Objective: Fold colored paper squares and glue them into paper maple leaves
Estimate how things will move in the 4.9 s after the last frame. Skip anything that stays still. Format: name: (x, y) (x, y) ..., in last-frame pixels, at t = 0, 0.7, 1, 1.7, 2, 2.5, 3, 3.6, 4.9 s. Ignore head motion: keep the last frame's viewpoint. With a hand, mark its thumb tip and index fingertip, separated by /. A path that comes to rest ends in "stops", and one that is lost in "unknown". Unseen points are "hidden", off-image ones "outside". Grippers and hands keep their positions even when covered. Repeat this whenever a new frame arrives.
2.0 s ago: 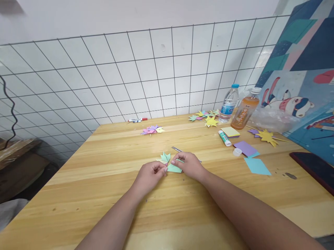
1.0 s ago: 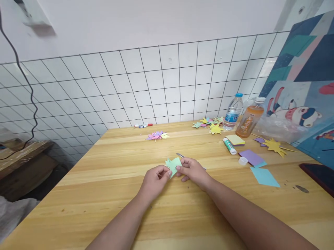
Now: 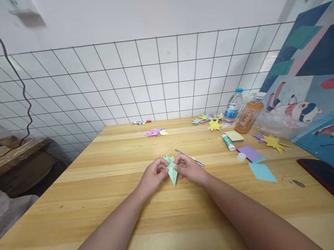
left hand: (171, 169)/(168, 168) (169, 164)/(171, 170) (173, 167)/(170, 176) (173, 170)/(172, 174) (172, 171)/(171, 176) (169, 165)/(168, 168) (171, 167)/(169, 170) (174, 173)/(173, 167) (165, 162)/(170, 165)
right hand: (173, 168)/(176, 165) (174, 170)/(175, 169) (177, 169)/(173, 164) (173, 169)/(174, 172) (173, 168)/(175, 172) (175, 173)/(169, 159) (179, 166)/(171, 157) (174, 163)/(173, 166) (177, 161)/(176, 163)

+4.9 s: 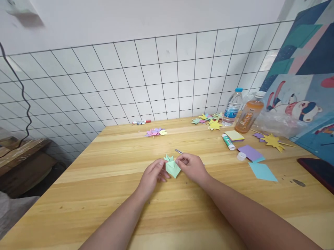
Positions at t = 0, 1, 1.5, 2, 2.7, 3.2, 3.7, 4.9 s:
left hand: (165, 163)/(169, 165) (169, 164)/(168, 169) (174, 170)/(172, 173) (175, 172)/(170, 177) (175, 172)/(173, 177) (172, 169)/(171, 170) (174, 172)/(172, 175) (175, 170)/(174, 175)
right hand: (177, 161)/(176, 163) (174, 171)/(170, 170) (174, 165)/(175, 158) (173, 163)/(175, 163) (174, 163)/(176, 166) (172, 166)/(175, 168) (171, 170)/(173, 170) (173, 168)/(173, 168)

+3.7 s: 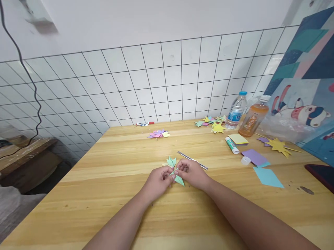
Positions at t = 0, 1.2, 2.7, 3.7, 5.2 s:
light green origami maple leaf: (174, 169) (173, 168) (174, 168) (173, 167) (172, 163)
right hand: (174, 172)/(176, 171) (176, 170)/(176, 169) (177, 171)/(178, 174) (177, 165)/(178, 167) (176, 168)/(177, 168)

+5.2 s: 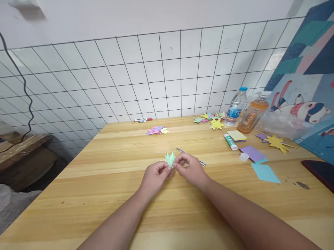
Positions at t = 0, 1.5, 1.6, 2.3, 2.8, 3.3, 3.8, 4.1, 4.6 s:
left hand: (173, 167)/(173, 173) (172, 166)/(172, 169) (172, 166)/(172, 169) (173, 167)/(171, 169) (171, 164)/(172, 163) (172, 166)/(175, 166) stops

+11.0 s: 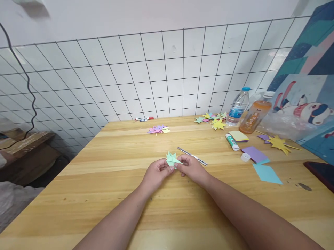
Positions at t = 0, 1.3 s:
left hand: (177, 167)/(174, 170) (172, 160)/(173, 165)
right hand: (174, 165)/(175, 164) (182, 162)/(171, 158)

